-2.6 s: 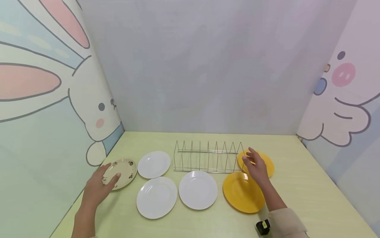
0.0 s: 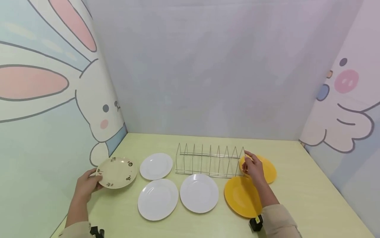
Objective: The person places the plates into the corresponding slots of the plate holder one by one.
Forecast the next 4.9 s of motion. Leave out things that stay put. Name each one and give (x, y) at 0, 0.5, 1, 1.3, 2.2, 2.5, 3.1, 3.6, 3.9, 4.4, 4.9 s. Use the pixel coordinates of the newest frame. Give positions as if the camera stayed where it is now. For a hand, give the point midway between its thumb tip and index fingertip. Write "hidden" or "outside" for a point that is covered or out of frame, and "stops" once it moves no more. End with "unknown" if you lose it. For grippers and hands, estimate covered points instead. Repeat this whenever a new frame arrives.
cream plate with floral pattern: (116, 173) (117, 172) (126, 167) (136, 163) (160, 145) (165, 142) (170, 142) (174, 144) (176, 145) (182, 152) (183, 155)
left hand: (96, 175) (96, 177) (105, 171) (115, 165) (144, 148) (150, 145) (159, 145) (164, 146) (168, 146) (177, 150) (179, 154)

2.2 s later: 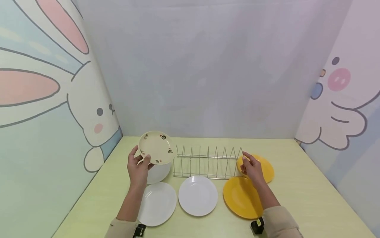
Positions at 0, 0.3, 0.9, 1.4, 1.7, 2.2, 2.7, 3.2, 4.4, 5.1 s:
cream plate with floral pattern: (157, 147) (162, 144) (168, 145) (171, 147) (174, 147) (180, 154) (181, 158) stops
left hand: (140, 152) (147, 148) (156, 148) (161, 149) (165, 148) (174, 152) (177, 156) (177, 159) (150, 160) (137, 165)

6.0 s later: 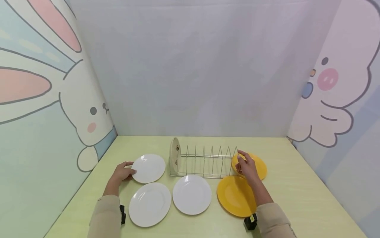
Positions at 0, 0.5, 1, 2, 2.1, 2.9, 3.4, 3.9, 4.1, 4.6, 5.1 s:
white plate: (148, 169) (144, 163) (143, 160) (147, 152) (148, 151) (160, 143) (167, 141) (173, 143) (175, 144) (180, 150) (181, 155)
left hand: (131, 170) (128, 163) (126, 161) (131, 157) (132, 156) (146, 149) (156, 146) (164, 148) (167, 149) (174, 152) (177, 154)

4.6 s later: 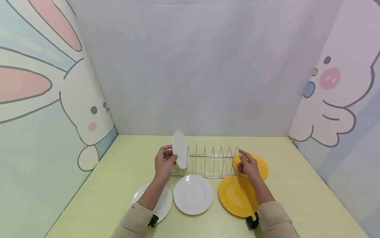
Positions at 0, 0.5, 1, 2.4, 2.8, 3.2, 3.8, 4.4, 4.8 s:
left hand: (175, 152) (178, 154) (179, 154) (176, 165) (168, 175) (157, 180) (146, 186) (141, 192) (140, 194)

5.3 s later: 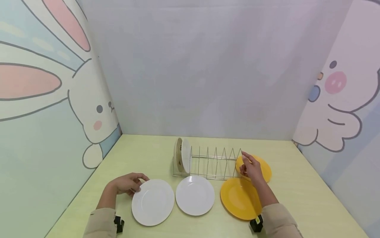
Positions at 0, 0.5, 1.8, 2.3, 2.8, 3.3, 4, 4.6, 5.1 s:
white plate: (153, 202) (152, 194) (173, 182) (182, 172) (186, 160) (187, 150) (185, 142) (188, 144) (191, 150)
left hand: (143, 189) (142, 182) (159, 171) (165, 164) (167, 159) (170, 153) (173, 151) (179, 154) (185, 156)

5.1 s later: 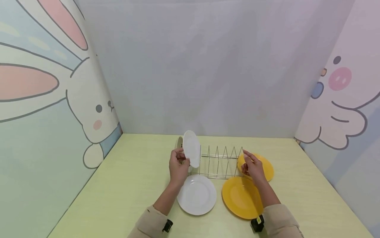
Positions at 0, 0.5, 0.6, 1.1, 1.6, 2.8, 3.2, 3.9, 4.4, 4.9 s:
white plate: (192, 149) (194, 155) stops
white plate: (197, 194) (197, 194) (197, 194) (197, 194) (197, 194) (197, 194) (197, 195) (193, 195) (193, 193) (197, 182)
left hand: (186, 156) (189, 159) (190, 159) (192, 161) (192, 165) (183, 184) (184, 188) (179, 191) (183, 183) (184, 175)

